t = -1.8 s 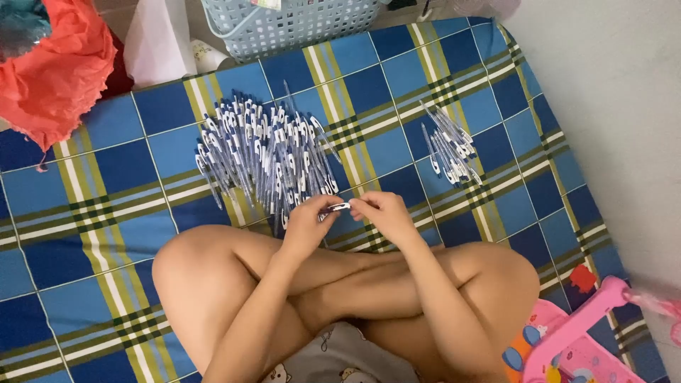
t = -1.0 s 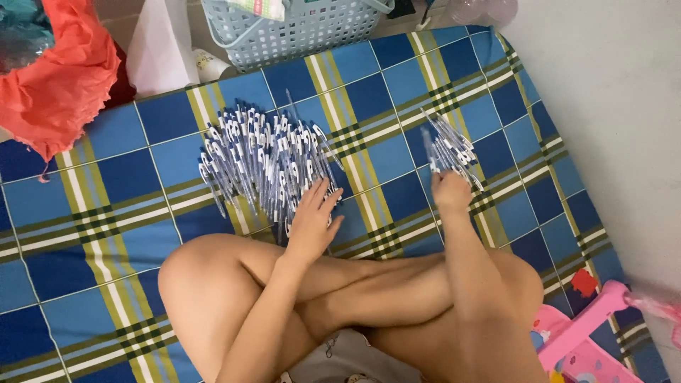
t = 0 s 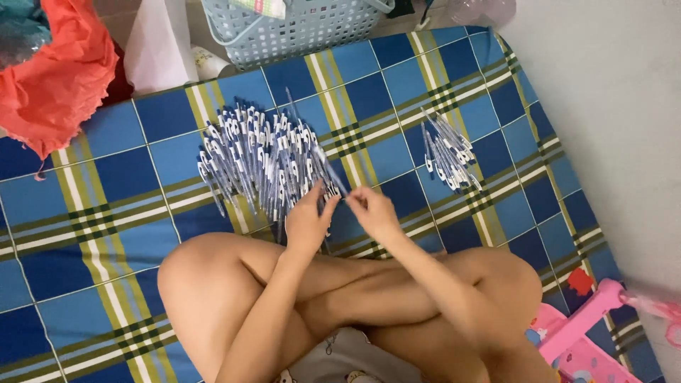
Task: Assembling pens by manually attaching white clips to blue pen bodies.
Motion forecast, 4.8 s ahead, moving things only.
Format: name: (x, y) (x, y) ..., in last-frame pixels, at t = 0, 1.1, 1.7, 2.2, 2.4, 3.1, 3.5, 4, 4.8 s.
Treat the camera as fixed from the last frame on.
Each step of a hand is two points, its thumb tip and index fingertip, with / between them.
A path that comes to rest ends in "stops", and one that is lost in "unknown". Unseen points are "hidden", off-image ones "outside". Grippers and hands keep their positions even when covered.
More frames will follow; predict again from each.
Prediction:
blue pen with white clip: (334, 177) (350, 210) (356, 209) (350, 227) (355, 230) (351, 218) (351, 205) (342, 187) (324, 218)
left hand: (338, 196)/(322, 183) (353, 214)/(357, 205) (354, 213)/(363, 210) (351, 219)/(361, 225) (356, 223)/(364, 232) (356, 220)/(361, 213) (351, 208)/(354, 201) (333, 184)/(339, 183) (326, 203)/(331, 192)
right hand: (347, 199)/(348, 199) (367, 194)/(366, 198) (375, 196)/(368, 192) (372, 197)/(365, 197) (396, 182)/(389, 183) (409, 180)/(402, 180) (385, 189)/(376, 191) (371, 195)/(369, 191) (381, 187)/(376, 181)

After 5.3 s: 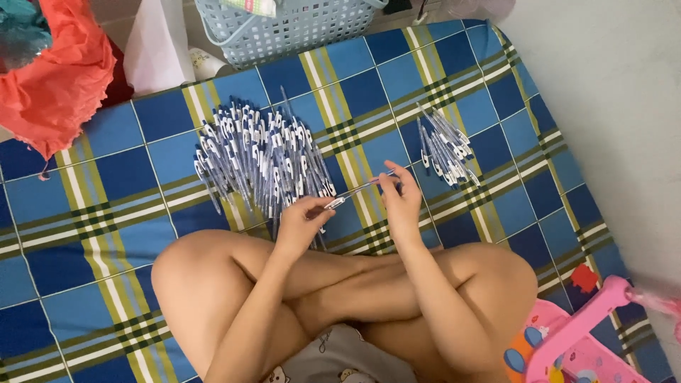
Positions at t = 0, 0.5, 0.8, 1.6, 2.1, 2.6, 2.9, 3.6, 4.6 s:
blue pen with white clip: (326, 207) (324, 207) (336, 211) (322, 208) (333, 213) (391, 154) (408, 148) stops
blue pen with white clip: hidden hidden hidden hidden hidden hidden hidden (320, 210) (338, 213)
left hand: (333, 212)/(333, 199) (335, 212)/(334, 200) (342, 219)/(343, 206) (332, 209)/(336, 199) (338, 214)/(345, 209) (331, 213)/(309, 223) (318, 216)/(310, 226) (339, 212)/(332, 191) (346, 213)/(352, 210)
right hand: (383, 175)/(386, 163) (377, 186)/(360, 175) (364, 185)/(353, 176) (356, 197)/(353, 199) (349, 209)/(355, 229) (395, 172)/(386, 177) (438, 170)/(420, 177) (339, 221)/(337, 205) (362, 193)/(362, 198)

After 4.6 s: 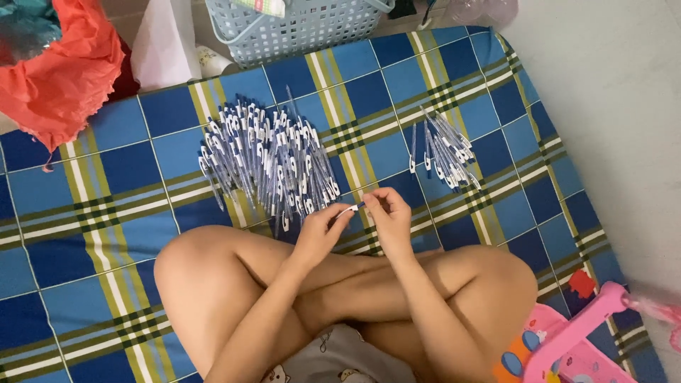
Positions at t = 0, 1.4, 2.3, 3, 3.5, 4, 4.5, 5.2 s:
blue pen with white clip: (343, 214) (343, 189) (315, 209) (318, 200) (324, 205) (338, 215) (333, 212) (337, 220)
left hand: (351, 213)/(357, 211) (335, 181)/(337, 187) (313, 189)/(321, 177) (322, 201)/(324, 194) (326, 207)/(330, 200) (345, 220)/(348, 210) (335, 214)/(340, 208) (337, 218)/(341, 217)
right hand: (367, 195)/(367, 200) (366, 197)/(359, 195) (370, 189)/(369, 195) (385, 185)/(382, 193) (373, 192)/(356, 191) (362, 192)/(356, 189) (362, 207)/(360, 201) (348, 224)/(348, 234)

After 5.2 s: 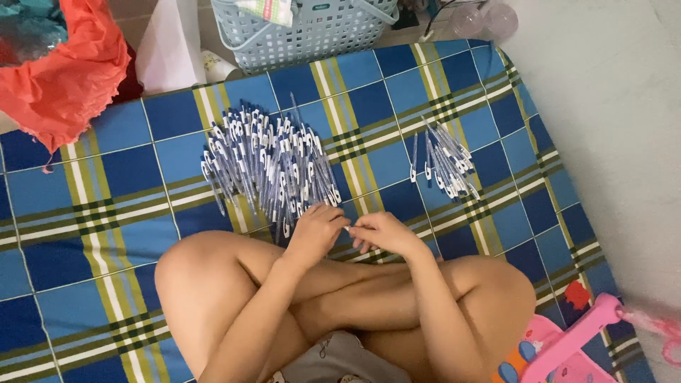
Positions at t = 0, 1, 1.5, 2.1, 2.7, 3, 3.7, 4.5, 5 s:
blue pen with white clip: (344, 227) (432, 158) (432, 158) (432, 158) (432, 158) hidden hidden hidden hidden
blue pen with white clip: hidden (333, 190) (356, 214) (350, 212) (350, 209) (344, 211) (341, 188) (324, 215) (333, 207)
left hand: (342, 224)/(346, 223) (335, 201)/(326, 178) (349, 215)/(353, 207) (354, 214)/(354, 210) (352, 213)/(358, 199) (350, 215)/(357, 208) (338, 195)/(338, 186) (327, 198)/(328, 185) (339, 210)/(341, 196)
right hand: (353, 230)/(352, 241) (332, 203)/(338, 199) (357, 217)/(357, 215) (367, 208)/(366, 203) (373, 196)/(371, 192) (396, 183)/(391, 181) (370, 198)/(364, 194) (383, 184)/(376, 193) (399, 177)/(385, 188)

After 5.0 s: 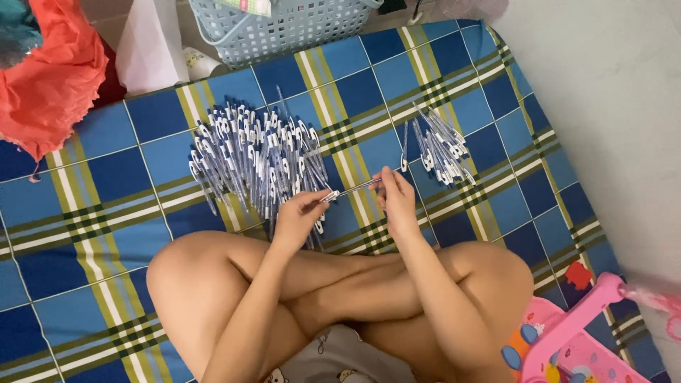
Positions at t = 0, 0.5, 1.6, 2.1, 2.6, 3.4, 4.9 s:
blue pen with white clip: (321, 201) (327, 203) (338, 205) (331, 207) (337, 204) (337, 208) hidden
left hand: (328, 204)/(329, 190) (330, 208)/(334, 195) (340, 213)/(342, 199) (331, 209)/(338, 199) (333, 207)/(341, 200) (336, 211)/(344, 201) (320, 206)/(313, 190)
right hand: (386, 167)/(373, 178) (350, 184)/(350, 182) (359, 180)/(347, 177) (357, 191)/(359, 199) (360, 195)/(356, 188) (350, 194)/(356, 217) (377, 174)/(380, 178)

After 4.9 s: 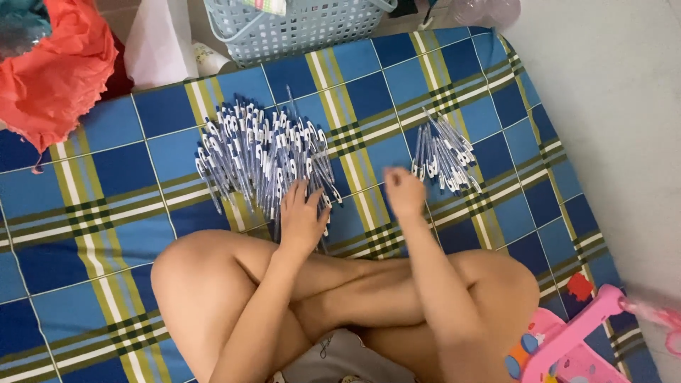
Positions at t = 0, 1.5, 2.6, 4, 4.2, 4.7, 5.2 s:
blue pen with white clip: (330, 185) (353, 208) (332, 186) (330, 208) (332, 210) (340, 213) (349, 216)
left hand: (327, 207)/(320, 191) (352, 209)/(355, 205) (324, 183)/(327, 184) (334, 213)/(337, 199) (336, 214)/(339, 201) (343, 217)/(345, 206) (349, 222)/(351, 211)
right hand: (385, 177)/(387, 181) (377, 196)/(375, 195) (368, 201)/(362, 197) (401, 183)/(388, 193) (394, 185)/(384, 195) (389, 192)/(376, 181) (371, 195)/(363, 188)

